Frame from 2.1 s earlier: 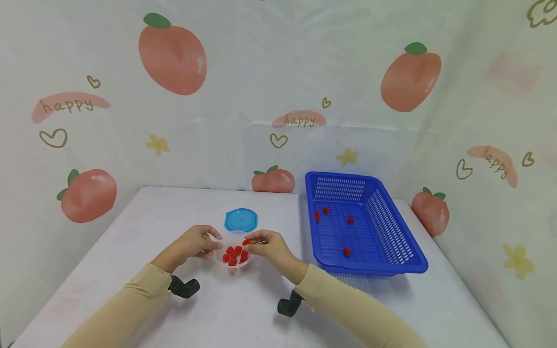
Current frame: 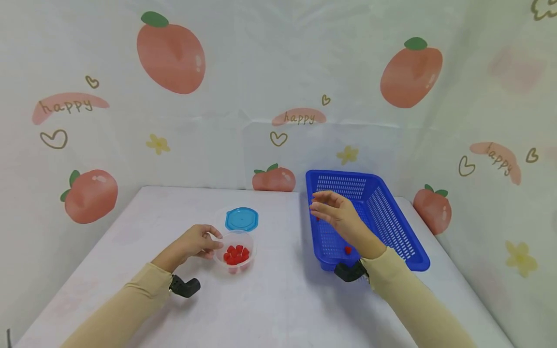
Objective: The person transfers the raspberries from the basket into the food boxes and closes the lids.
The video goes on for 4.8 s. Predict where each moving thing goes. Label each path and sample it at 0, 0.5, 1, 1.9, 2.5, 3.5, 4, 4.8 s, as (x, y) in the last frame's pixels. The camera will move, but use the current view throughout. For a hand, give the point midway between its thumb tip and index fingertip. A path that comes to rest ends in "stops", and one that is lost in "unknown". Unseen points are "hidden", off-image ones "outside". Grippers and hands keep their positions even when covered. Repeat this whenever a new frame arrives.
red raspberry: (348, 250) (348, 250) (348, 250) (348, 250) (348, 250) (337, 208) (320, 201) (275, 212)
right hand: (312, 202) (335, 196) (340, 215) (343, 248) (345, 254) (334, 210) (318, 202) (273, 214)

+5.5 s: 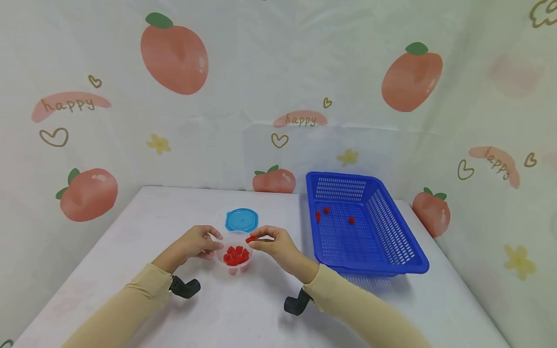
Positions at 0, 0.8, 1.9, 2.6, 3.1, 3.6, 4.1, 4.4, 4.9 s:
right hand: (247, 241) (243, 245) (244, 245) (271, 233) (332, 187) (358, 172) (358, 179) (360, 189) (357, 199)

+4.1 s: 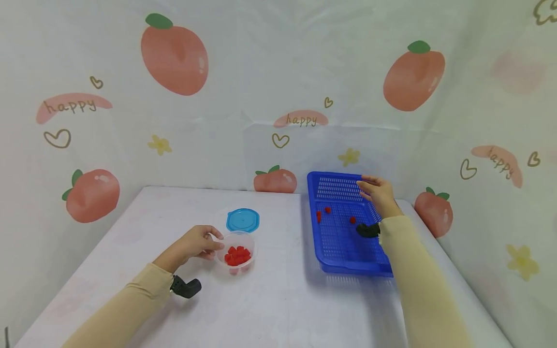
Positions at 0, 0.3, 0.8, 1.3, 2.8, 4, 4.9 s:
red raspberry: (352, 220) (352, 220) (352, 220) (352, 220) (348, 222) (338, 189) (291, 196)
right hand: (359, 179) (361, 188) (358, 199) (351, 208) (345, 224) (335, 190) (289, 197)

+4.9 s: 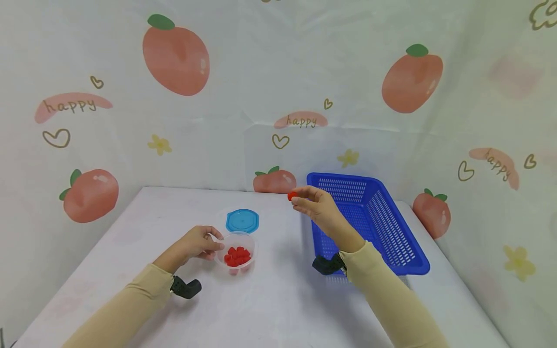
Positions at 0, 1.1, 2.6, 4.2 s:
red raspberry: (292, 196) (251, 244) hidden hidden
right hand: (289, 197) (248, 245) (246, 248) (324, 170)

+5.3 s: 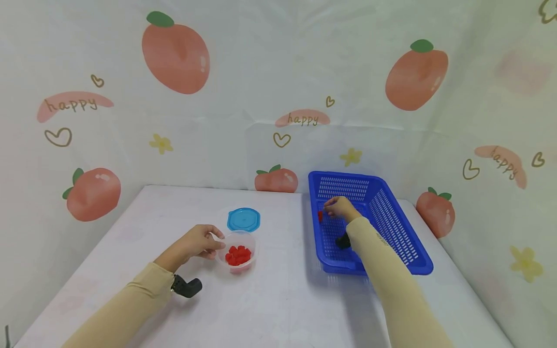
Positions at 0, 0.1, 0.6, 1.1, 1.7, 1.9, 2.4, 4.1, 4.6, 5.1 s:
red raspberry: (320, 218) (320, 218) (320, 218) (321, 219) (329, 207) (332, 199) (335, 184) (256, 236) (252, 244) hidden
right hand: (323, 209) (322, 211) (318, 219) (318, 221) (324, 208) (329, 199) (333, 182) (252, 239) (246, 247) (247, 248)

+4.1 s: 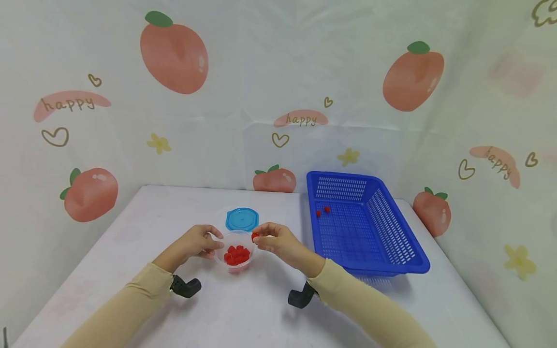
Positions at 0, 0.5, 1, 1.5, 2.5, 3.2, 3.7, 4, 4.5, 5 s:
right hand: (251, 239) (245, 247) (246, 248) (246, 247) (303, 185) (325, 180) (318, 203) (316, 210) (315, 216) (316, 219)

